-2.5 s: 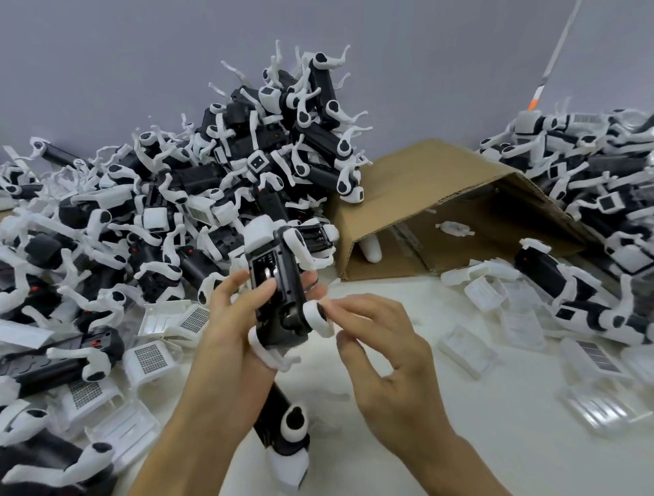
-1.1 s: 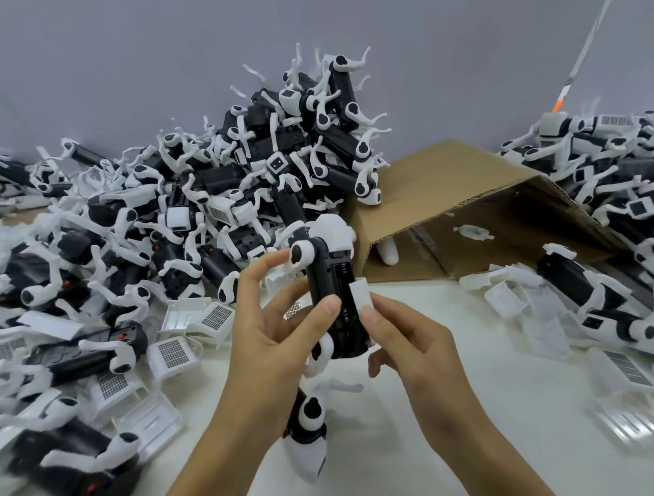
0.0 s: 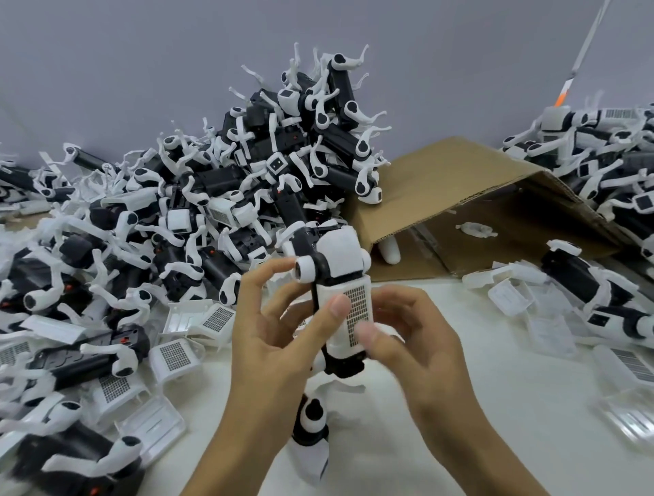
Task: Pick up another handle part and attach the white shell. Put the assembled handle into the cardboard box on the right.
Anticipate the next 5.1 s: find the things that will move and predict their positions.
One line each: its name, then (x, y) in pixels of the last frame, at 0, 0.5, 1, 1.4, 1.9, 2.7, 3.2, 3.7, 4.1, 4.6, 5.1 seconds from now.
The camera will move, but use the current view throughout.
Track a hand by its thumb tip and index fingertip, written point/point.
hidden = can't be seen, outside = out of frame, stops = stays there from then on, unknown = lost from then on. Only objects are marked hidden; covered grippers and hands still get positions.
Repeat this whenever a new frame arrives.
black and white robot dog body: (339, 302) (362, 312) (377, 311) (384, 313) (388, 320) (366, 307) (513, 167) hidden hidden hidden hidden
white shell with grid: (347, 317) (365, 329) (378, 323) (386, 322) (388, 333) (364, 316) (509, 185) hidden hidden hidden hidden
black and white robot dog body: (310, 428) (310, 428) (310, 428) (310, 428) (310, 428) (310, 428) (310, 428) (310, 428) (301, 342) (416, 397) (340, 294)
left hand: (344, 308)/(303, 262) (360, 307)/(330, 260) (369, 322)/(345, 255) (381, 328)/(351, 258) (389, 334)/(355, 268) (351, 310)/(342, 260) (355, 358)/(352, 362) (313, 321)/(287, 330) (270, 271)/(279, 295) (397, 386)/(409, 381) (330, 290)/(337, 295)
right hand: (360, 332)/(360, 301) (383, 311)/(357, 305) (390, 307)/(368, 304) (412, 302)/(377, 309) (410, 299)/(370, 311) (358, 315)/(347, 292) (502, 195)/(546, 194) (422, 223)/(424, 233) (347, 332)/(350, 292) (417, 271)/(379, 296) (327, 364)/(340, 309)

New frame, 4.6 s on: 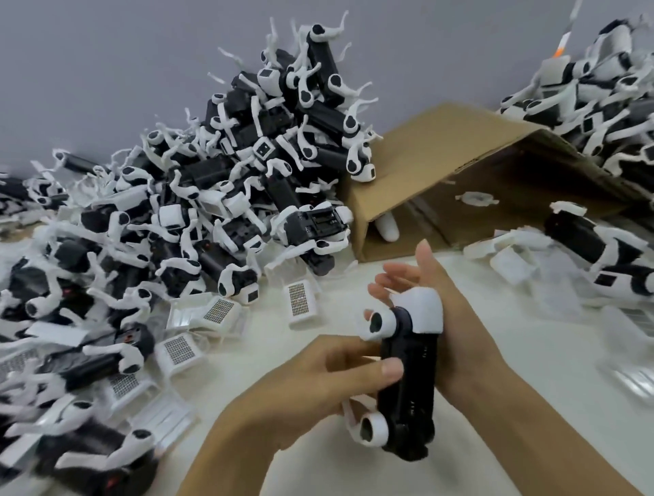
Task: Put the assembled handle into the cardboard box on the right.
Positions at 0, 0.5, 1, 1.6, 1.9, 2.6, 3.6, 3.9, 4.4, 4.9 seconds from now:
black and white robot dog body: (409, 373) (321, 276) (327, 284) (365, 319) (366, 320) (321, 296) (313, 291) (313, 291) (288, 288) (351, 290)
left hand: (396, 363)/(410, 357) (321, 273)/(333, 278) (355, 303)/(351, 283) (361, 344)/(350, 283) (365, 347)/(340, 284) (311, 295)/(353, 287) (305, 296)/(349, 286) (304, 295)/(349, 288) (315, 286)/(313, 272) (346, 307)/(345, 311)
right hand: (409, 246)/(374, 275) (322, 348)/(334, 292) (342, 354)/(345, 301) (340, 348)/(359, 288) (374, 291)/(371, 297) (325, 368)/(329, 331) (323, 359)/(332, 337) (323, 361)/(335, 344) (334, 332)/(377, 263) (328, 339)/(354, 294)

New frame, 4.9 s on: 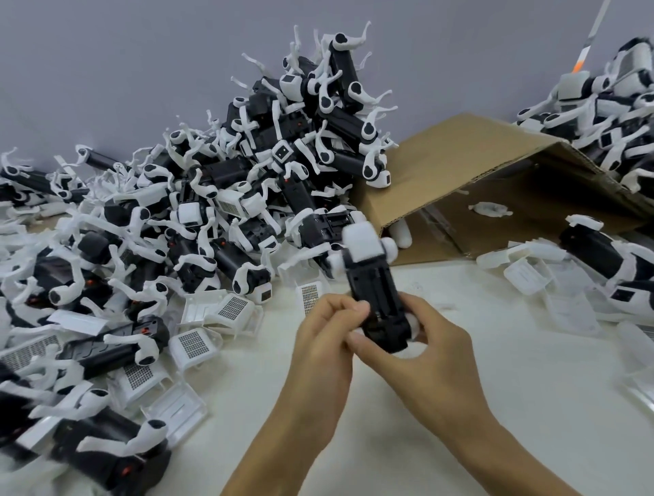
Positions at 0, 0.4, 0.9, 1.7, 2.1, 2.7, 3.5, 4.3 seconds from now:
black and white robot dog body: (375, 289) (366, 312) (378, 312) (374, 312) (373, 301) (375, 297) (366, 305) (390, 331)
white shell with grid: (231, 310) (246, 288) (268, 256) (311, 291) (336, 299) (321, 289) (357, 310) (390, 337)
left hand: (363, 309)/(361, 313) (257, 295)/(238, 273) (236, 258)/(286, 248) (320, 294)/(303, 247) (335, 307)/(303, 244) (334, 281)/(326, 265) (376, 306)/(360, 290) (385, 313)/(398, 335)
right hand: (344, 340)/(371, 296) (344, 350)/(374, 316) (374, 309)/(369, 319) (369, 313)/(364, 313) (365, 326)/(376, 291) (378, 322)/(371, 289) (378, 317)/(351, 293) (399, 294)/(370, 316)

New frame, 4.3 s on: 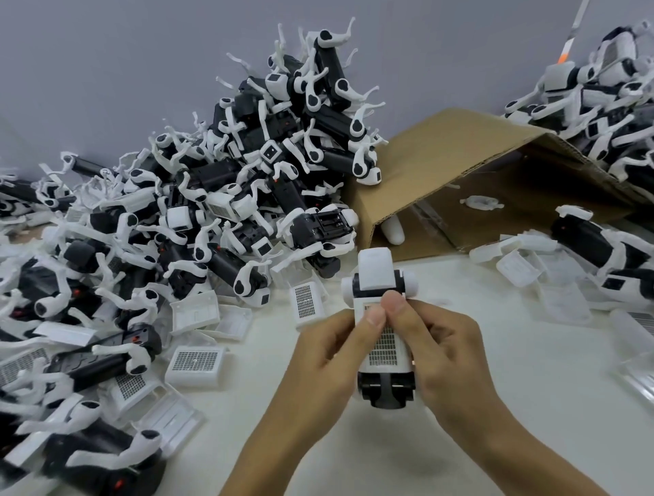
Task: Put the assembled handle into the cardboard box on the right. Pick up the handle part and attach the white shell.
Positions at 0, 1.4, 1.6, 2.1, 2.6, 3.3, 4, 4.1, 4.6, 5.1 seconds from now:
black and white robot dog body: (382, 329) outside outside hidden hidden hidden hidden hidden hidden hidden
white shell with grid: (382, 335) outside hidden hidden hidden hidden hidden hidden hidden hidden
black and white robot dog body: (232, 270) (232, 270) (232, 270) (232, 270) (232, 270) (232, 270) (351, 259) (345, 286) (315, 283) (315, 287)
white plastic shell cover: (195, 312) (195, 312) (195, 312) (192, 292) (188, 270) (164, 273) (141, 276) stops
left hand: (377, 311)/(392, 333) (327, 293)/(346, 316) (328, 290)/(339, 319) (234, 309)/(208, 276) (209, 292)/(197, 275) (204, 270)/(211, 233) (382, 298)/(357, 274) (386, 310)/(365, 281) (301, 277)/(312, 269) (335, 292)/(338, 276)
right hand: (390, 292)/(362, 315) outside/(599, 4) outside/(640, 9) (345, 322)/(340, 335) (341, 322)/(334, 331) (344, 316)/(343, 333) (341, 300)/(369, 254) (338, 306)/(364, 254) (309, 354)/(332, 280) (316, 341)/(325, 290)

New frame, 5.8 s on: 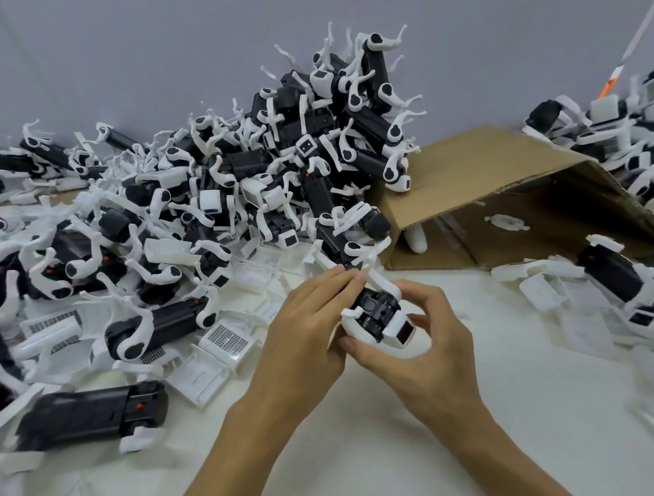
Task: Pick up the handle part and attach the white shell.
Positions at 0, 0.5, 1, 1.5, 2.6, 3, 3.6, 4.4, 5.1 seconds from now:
black and white robot dog body: (374, 312) (370, 306) (321, 284) (337, 286) (337, 289) (331, 290) (355, 299) (379, 293) (378, 286)
white shell with grid: (227, 343) (227, 343) (227, 343) (227, 343) (227, 343) (227, 343) (227, 343) (287, 277) (326, 287)
left hand: (324, 335)/(355, 274) (366, 318)/(354, 286) (310, 276)/(339, 269) (316, 277)/(343, 272) (314, 277)/(338, 271) (312, 277)/(335, 274) (349, 279)/(328, 292) (322, 306)/(288, 264) (352, 309)/(344, 284)
right hand: (343, 346)/(382, 287) (416, 289)/(385, 305) (327, 366)/(345, 306) (340, 354)/(350, 325) (337, 355)/(344, 331) (341, 353)/(338, 332) (335, 349)/(348, 286) (339, 345)/(394, 264) (345, 339)/(395, 262)

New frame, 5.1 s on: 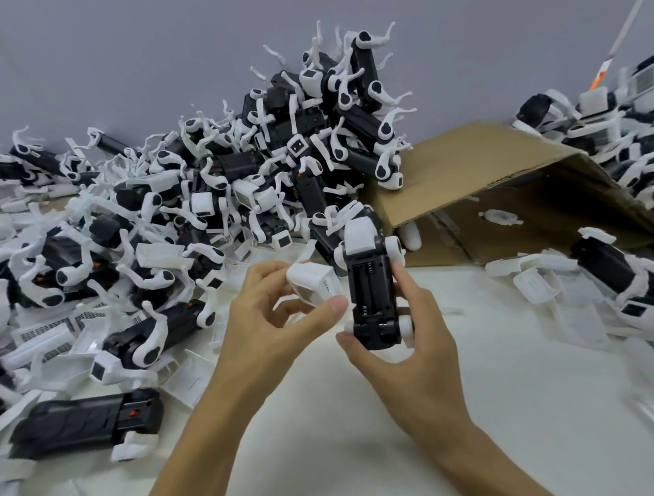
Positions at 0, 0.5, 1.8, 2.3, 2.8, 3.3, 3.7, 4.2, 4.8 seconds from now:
black and white robot dog body: (371, 284) (363, 280) (321, 305) (350, 305) (358, 307) (366, 313) (371, 315) (363, 310) (358, 325)
white shell with grid: (317, 286) (339, 312) (313, 307) (353, 313) (361, 319) (368, 320) (373, 324) (365, 315) (358, 330)
left hand: (343, 308)/(336, 283) (336, 276)/(340, 317) (362, 293)/(360, 303) (361, 290)/(367, 282) (360, 294)/(375, 282) (366, 291)/(380, 286) (372, 298)/(382, 285) (366, 301)/(378, 288) (358, 286)/(370, 302)
right hand: (339, 338)/(387, 260) (326, 356)/(384, 258) (326, 361)/(331, 293) (363, 309)/(353, 279) (378, 290)/(348, 289) (393, 283)/(357, 295) (387, 290)/(362, 303) (377, 302)/(351, 296) (359, 315)/(350, 301)

